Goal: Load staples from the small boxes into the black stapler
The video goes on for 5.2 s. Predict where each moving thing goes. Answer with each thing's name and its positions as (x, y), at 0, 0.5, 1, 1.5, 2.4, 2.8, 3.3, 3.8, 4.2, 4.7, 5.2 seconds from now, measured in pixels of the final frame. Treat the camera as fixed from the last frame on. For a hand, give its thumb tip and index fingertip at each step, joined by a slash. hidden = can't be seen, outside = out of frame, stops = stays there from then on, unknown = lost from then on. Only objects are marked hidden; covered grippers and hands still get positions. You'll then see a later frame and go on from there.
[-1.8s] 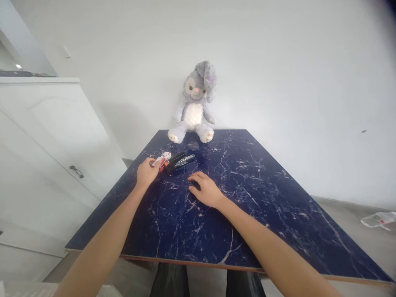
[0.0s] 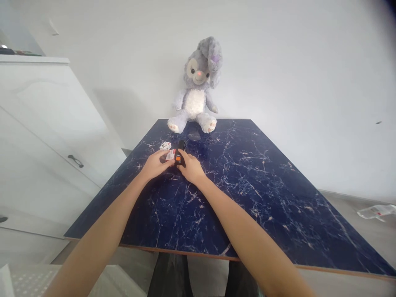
red and white staple box: hidden (159, 154) (161, 157) (162, 159) hidden hidden (164, 154) (167, 159) (166, 155) (160, 154) (162, 158)
left hand: (173, 161)/(172, 151) (162, 156)/(160, 154) (169, 148)/(163, 144) (159, 151)/(155, 147) (169, 153)/(169, 146) (169, 157)/(167, 144) (167, 158)/(168, 147) (177, 168)/(175, 150) (164, 159)/(169, 152) (153, 154)/(152, 151) (166, 155)/(164, 148)
right hand: (179, 165)/(179, 150) (179, 165)/(179, 150) (179, 165)/(179, 149) (179, 166)/(178, 149) (179, 166)/(178, 150) (177, 167)/(178, 152) (189, 153)/(190, 139) (188, 153)/(183, 145) (193, 150)/(190, 143) (186, 154)/(182, 146) (184, 157)/(181, 146)

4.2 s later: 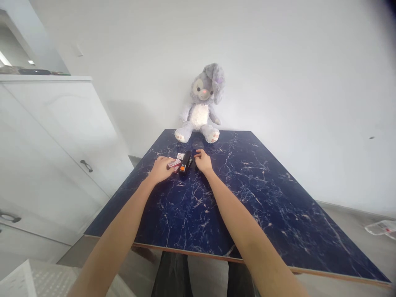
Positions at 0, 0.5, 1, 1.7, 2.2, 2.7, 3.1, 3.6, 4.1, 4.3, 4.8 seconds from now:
black stapler with orange button: (186, 163) (186, 163) (186, 163) (208, 168) (213, 170) (213, 172) stops
white staple box with black print: (180, 156) (180, 156) (180, 156) (182, 166) (215, 186) (215, 186) (215, 186) (215, 186) (216, 185) (217, 186) (217, 188)
red and white staple box: (174, 163) (168, 161) (171, 165) (174, 172) (198, 178) (195, 179) (195, 179) (195, 179) (194, 178) (193, 177) (196, 181)
red and white staple box: hidden (176, 166) (177, 166) (189, 176) (201, 186) (198, 189) stops
left hand: (173, 167)/(177, 160) (163, 162)/(162, 159) (175, 163)/(172, 156) (178, 177)/(181, 164) (204, 183)/(207, 175) (199, 173)/(200, 171) (200, 172)/(199, 171) (200, 172)/(199, 171) (194, 180)/(195, 171) (194, 179)/(195, 175) (194, 176)/(193, 175)
right hand: (198, 159)/(196, 152) (193, 163)/(189, 155) (190, 165)/(188, 155) (214, 174)/(218, 171) (218, 178)/(221, 175) (222, 179)/(222, 178) (226, 179)/(223, 174) (233, 181)/(229, 175) (224, 186)/(221, 184) (220, 189)/(217, 185) (209, 193)/(205, 190)

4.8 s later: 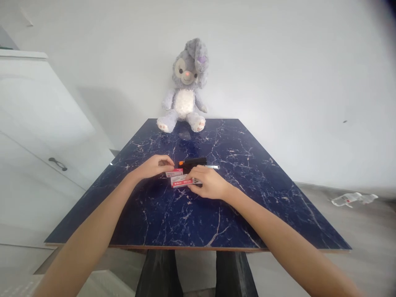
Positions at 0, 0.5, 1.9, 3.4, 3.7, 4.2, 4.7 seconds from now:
left hand: (174, 167)/(174, 166) (179, 164)/(183, 160) (185, 169)/(184, 165) (181, 162)/(176, 156) (179, 162)/(178, 160) (181, 166)/(184, 166) (181, 167)/(184, 166)
right hand: (191, 184)/(186, 182) (195, 172)/(192, 169) (195, 176)/(189, 169) (198, 170)/(193, 159) (198, 170)/(193, 162) (198, 171)/(193, 163) (200, 168)/(195, 161)

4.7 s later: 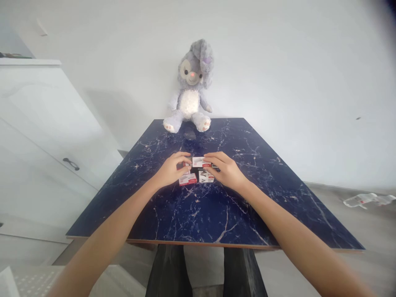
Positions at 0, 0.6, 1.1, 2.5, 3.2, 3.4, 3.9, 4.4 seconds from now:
red and white staple box: (199, 162) (201, 160) (201, 155) (197, 160) (196, 161) (199, 158) (191, 155) (175, 161)
left hand: (190, 167)/(192, 165) (187, 163)/(188, 164) (187, 162)/(187, 161) (190, 158)/(189, 158) (190, 161)/(192, 156) (191, 160)/(193, 155) (186, 158)/(186, 152) (179, 161)/(182, 159)
right hand: (208, 167)/(203, 161) (209, 165)/(205, 159) (211, 162)/(207, 155) (206, 168)/(201, 160) (204, 169)/(200, 160) (206, 164)/(204, 154) (205, 169)/(204, 149) (199, 194)/(197, 195)

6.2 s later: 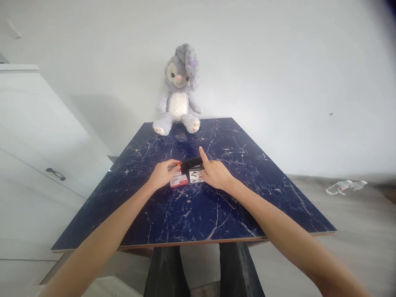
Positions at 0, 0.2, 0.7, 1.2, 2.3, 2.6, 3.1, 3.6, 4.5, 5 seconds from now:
black stapler with orange button: (191, 164) (190, 163) (192, 166) (189, 170) (189, 170) (189, 170) (189, 170) (189, 170) (194, 176) (196, 175)
white staple box with black print: (196, 177) (196, 177) (196, 177) (201, 178) (201, 187) (198, 155) (198, 161) (194, 163) (186, 167) (187, 167)
red and white staple box: (176, 173) (176, 173) (178, 175) (174, 177) (175, 186) (176, 176) (170, 175) (165, 175) (184, 180) (185, 180)
red and white staple box: (179, 181) (179, 181) (179, 181) (179, 181) (177, 193) (176, 183) (185, 181) (185, 181) (185, 189) (186, 190)
left hand: (179, 167)/(181, 163) (178, 167)/(181, 164) (185, 178)/(187, 174) (176, 177)/(177, 176) (173, 201)/(176, 187) (178, 185)/(175, 177) (185, 185)/(182, 175) (167, 185)/(172, 175) (181, 192)/(185, 178) (187, 192)/(188, 178)
right hand: (205, 169)/(202, 148) (205, 169)/(202, 147) (204, 165)/(199, 156) (207, 181)/(200, 176) (210, 195)/(198, 181) (200, 162)/(200, 155) (201, 163)/(199, 159) unknown

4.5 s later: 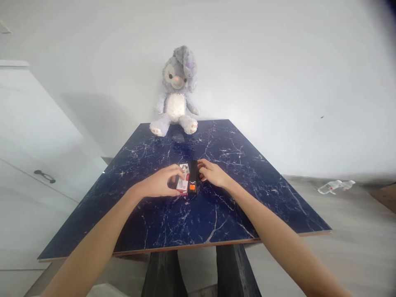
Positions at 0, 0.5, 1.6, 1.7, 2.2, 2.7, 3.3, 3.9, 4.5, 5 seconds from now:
black stapler with orange button: (193, 177) (194, 177) (214, 158) (223, 152) (239, 139) (239, 148) stops
white staple box with black print: (184, 168) (184, 168) (204, 154) (214, 149) (230, 144) (226, 144) stops
red and white staple box: (182, 181) (182, 182) (205, 162) (214, 157) (222, 155) (232, 151) stops
red and white staple box: (183, 191) (184, 191) (206, 169) (215, 163) (222, 161) (232, 157) (232, 157) (232, 157) (232, 157) hidden
left hand: (179, 194)/(183, 179) (185, 194)/(186, 179) (208, 177)/(201, 148) (217, 170)/(210, 143) (231, 160)/(226, 148) (234, 270)/(224, 240) (234, 260)/(231, 255) (232, 268)/(229, 260) (228, 261)/(229, 254) (193, 193)/(199, 188)
right hand: (201, 170)/(195, 164) (201, 174)/(194, 164) (212, 158)/(214, 146) (220, 154)/(221, 143) (232, 145)/(228, 145) (181, 214)/(180, 210) (180, 223)/(183, 216) (180, 227)/(180, 218) (179, 215)/(182, 214) (211, 158)/(209, 160)

